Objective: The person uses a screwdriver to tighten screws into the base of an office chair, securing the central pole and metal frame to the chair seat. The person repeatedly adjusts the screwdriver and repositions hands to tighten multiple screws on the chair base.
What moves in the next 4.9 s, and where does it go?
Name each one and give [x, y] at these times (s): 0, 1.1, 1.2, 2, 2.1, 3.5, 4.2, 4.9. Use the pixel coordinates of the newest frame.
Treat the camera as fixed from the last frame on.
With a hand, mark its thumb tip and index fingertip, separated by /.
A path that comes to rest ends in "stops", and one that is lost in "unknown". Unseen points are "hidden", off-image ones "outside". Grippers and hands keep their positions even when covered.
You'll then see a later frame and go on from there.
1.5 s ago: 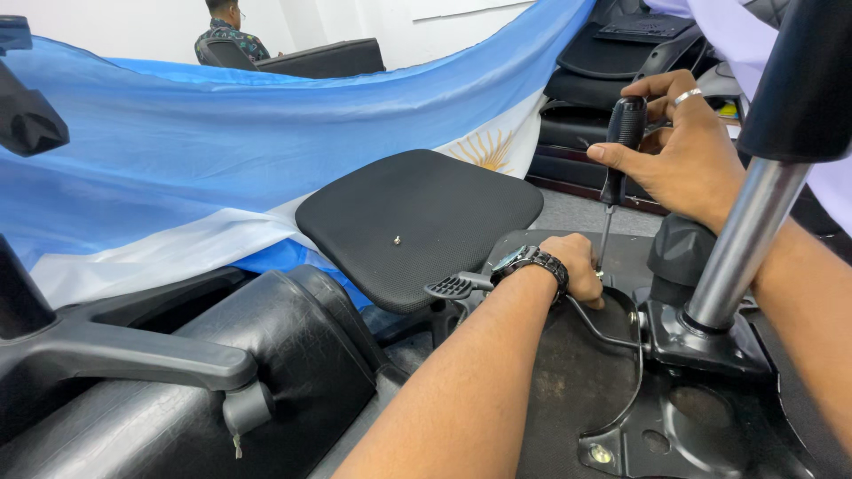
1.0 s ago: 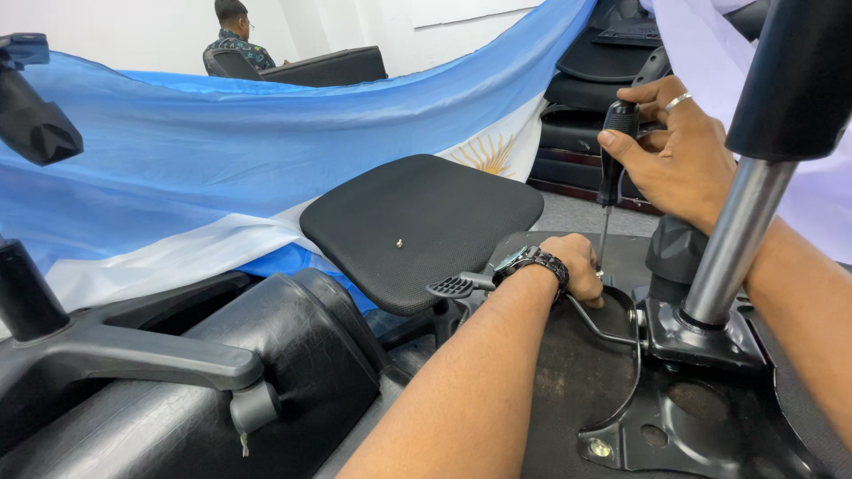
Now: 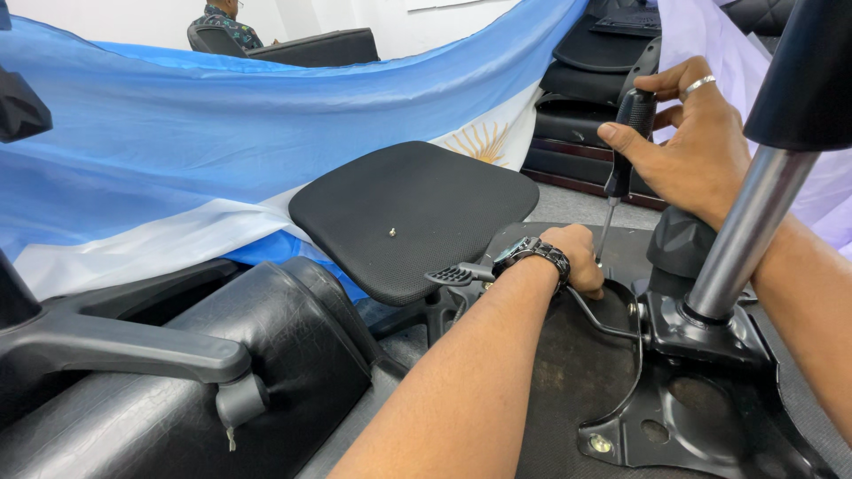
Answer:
black-handled screwdriver: [622, 166] [623, 165] [622, 164] [674, 159] [699, 159] [773, 146] [772, 152] [757, 152]
small metal screw: hidden hidden hidden [658, 270] hidden hidden [729, 267] hidden
left hand: [600, 297]/[585, 270] [608, 282]/[593, 262] [604, 270]/[593, 259] [655, 271]/[644, 258] [669, 265]/[662, 256] [717, 313]/[688, 293] [716, 265]/[692, 268] [731, 271]/[713, 265]
right hand: [613, 128]/[649, 87] [608, 126]/[654, 81] [619, 120]/[648, 82] [664, 138]/[707, 64] [694, 133]/[733, 60] [778, 110]/[831, 24] [787, 80]/[834, 35] [765, 94]/[801, 51]

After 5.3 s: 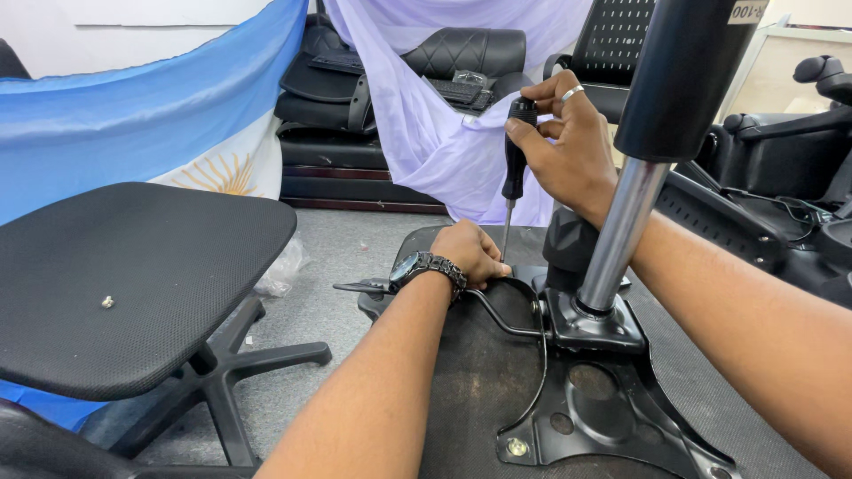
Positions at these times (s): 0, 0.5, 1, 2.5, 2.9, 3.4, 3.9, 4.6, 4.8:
left hand: [510, 271]/[497, 269] [509, 270]/[496, 268] [509, 272]/[497, 269] [505, 274]/[496, 267] [493, 267]/[497, 268] stops
right hand: [510, 125]/[528, 99] [510, 135]/[537, 107] [508, 137]/[536, 104] [517, 139]/[553, 94] [519, 135]/[549, 92] [522, 136]/[547, 98] [525, 135]/[548, 95] [522, 142]/[546, 99] [513, 147]/[543, 99]

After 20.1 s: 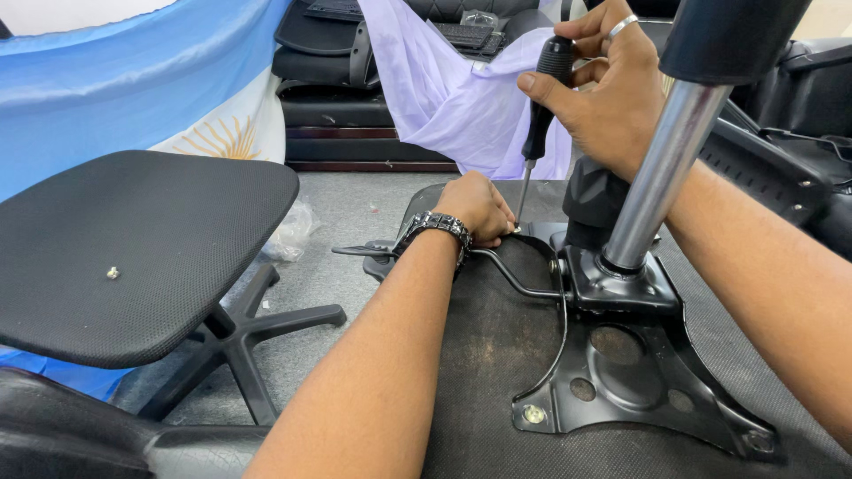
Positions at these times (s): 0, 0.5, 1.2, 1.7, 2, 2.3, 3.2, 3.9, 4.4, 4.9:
right hand: [534, 83]/[569, 39] [529, 79]/[562, 42] [528, 88]/[558, 40] stops

